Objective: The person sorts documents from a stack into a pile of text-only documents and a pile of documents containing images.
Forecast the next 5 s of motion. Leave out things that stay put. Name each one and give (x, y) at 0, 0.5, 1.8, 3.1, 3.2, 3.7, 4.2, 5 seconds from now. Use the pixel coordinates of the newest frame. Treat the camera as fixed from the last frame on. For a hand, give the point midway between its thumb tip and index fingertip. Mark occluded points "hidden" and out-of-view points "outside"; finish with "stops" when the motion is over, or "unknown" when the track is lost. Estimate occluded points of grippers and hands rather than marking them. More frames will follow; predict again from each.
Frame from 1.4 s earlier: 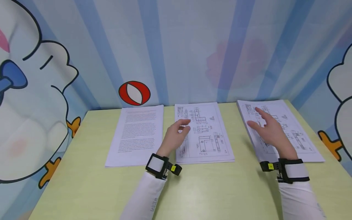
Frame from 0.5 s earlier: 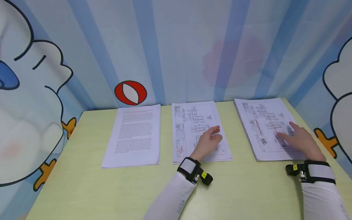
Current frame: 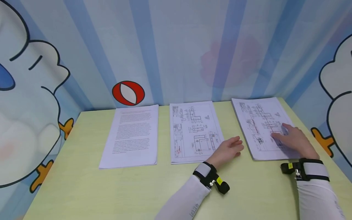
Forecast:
technical drawing sheet with red lines: (269, 126) (263, 126) (238, 123) (206, 114) (203, 114) (196, 123) (198, 129) (198, 130)
left hand: (237, 139) (243, 139) (218, 130) (185, 126) (183, 128) (175, 135) (172, 135) (171, 137)
right hand: (272, 127) (267, 127) (242, 126) (219, 120) (217, 120) (212, 126) (216, 125) (212, 131)

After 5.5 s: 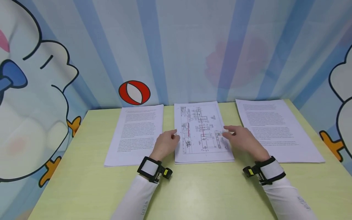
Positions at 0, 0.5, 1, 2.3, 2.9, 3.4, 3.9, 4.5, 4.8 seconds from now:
plain text sheet: (275, 129) (275, 129) (275, 129) (266, 127) (257, 126) (247, 119) (229, 104) (206, 102) (190, 105)
left hand: (179, 132) (199, 128) (215, 135) (246, 144) (239, 139) (225, 133) (207, 123) (184, 122) (168, 124)
right hand: (220, 129) (241, 117) (265, 119) (273, 128) (267, 127) (272, 113) (245, 112) (220, 118) (205, 122)

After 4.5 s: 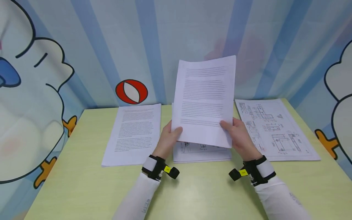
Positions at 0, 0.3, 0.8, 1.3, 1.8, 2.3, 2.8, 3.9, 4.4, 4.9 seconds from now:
plain text sheet: (205, 101) (188, 105) (162, 112) (139, 125) (135, 133) stops
left hand: (182, 122) (166, 123) (141, 131) (118, 142) (112, 142) (111, 140) (117, 132) (174, 118) (192, 123) (203, 127)
right hand: (218, 117) (203, 121) (180, 127) (162, 135) (157, 139) (159, 142) (161, 134) (217, 114) (239, 112) (267, 115)

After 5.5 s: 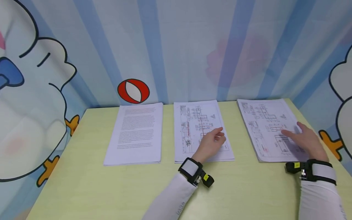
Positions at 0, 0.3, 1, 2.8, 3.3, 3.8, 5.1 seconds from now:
technical drawing sheet with faint red mark: (276, 128) (276, 128) (266, 126) (231, 105) (214, 107) (201, 123) (202, 130)
left hand: (221, 131) (231, 134) (246, 140) (207, 123) (190, 126) (179, 137) (176, 136)
right hand: (284, 125) (281, 127) (273, 126) unknown

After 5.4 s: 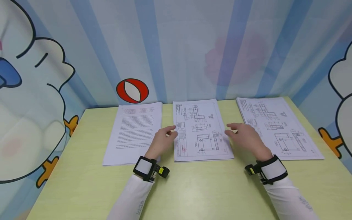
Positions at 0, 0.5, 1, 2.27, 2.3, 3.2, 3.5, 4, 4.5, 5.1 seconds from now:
technical drawing sheet with red stamp: (276, 126) (276, 126) (276, 126) (271, 126) (271, 126) (255, 124) (253, 122) (243, 110) (223, 104) (205, 113)
left hand: (177, 128) (196, 122) (208, 127) (244, 141) (244, 140) (241, 138) (235, 136) (220, 129) (202, 125) (180, 127)
right hand: (223, 127) (248, 116) (273, 118) (277, 128) (277, 128) (266, 125) (263, 122) (258, 109) (233, 116) (220, 121)

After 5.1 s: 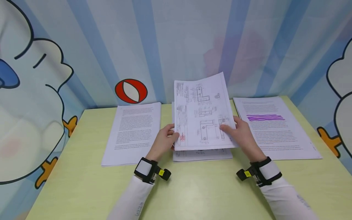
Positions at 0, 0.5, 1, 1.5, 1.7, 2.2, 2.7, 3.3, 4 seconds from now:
technical drawing sheet with red stamp: (204, 112) (200, 125) stops
text sheet with purple highlighting: (272, 126) (272, 126) (272, 126) (272, 126) (272, 126) (272, 126) (272, 126) (272, 126) (256, 123)
left hand: (178, 127) (175, 134) (175, 137) (175, 135) (177, 128) (198, 122) (225, 130) (245, 140) (245, 140)
right hand: (219, 121) (219, 125) (217, 127) (218, 126) (221, 123) (248, 115) (271, 119) (279, 124) (275, 124)

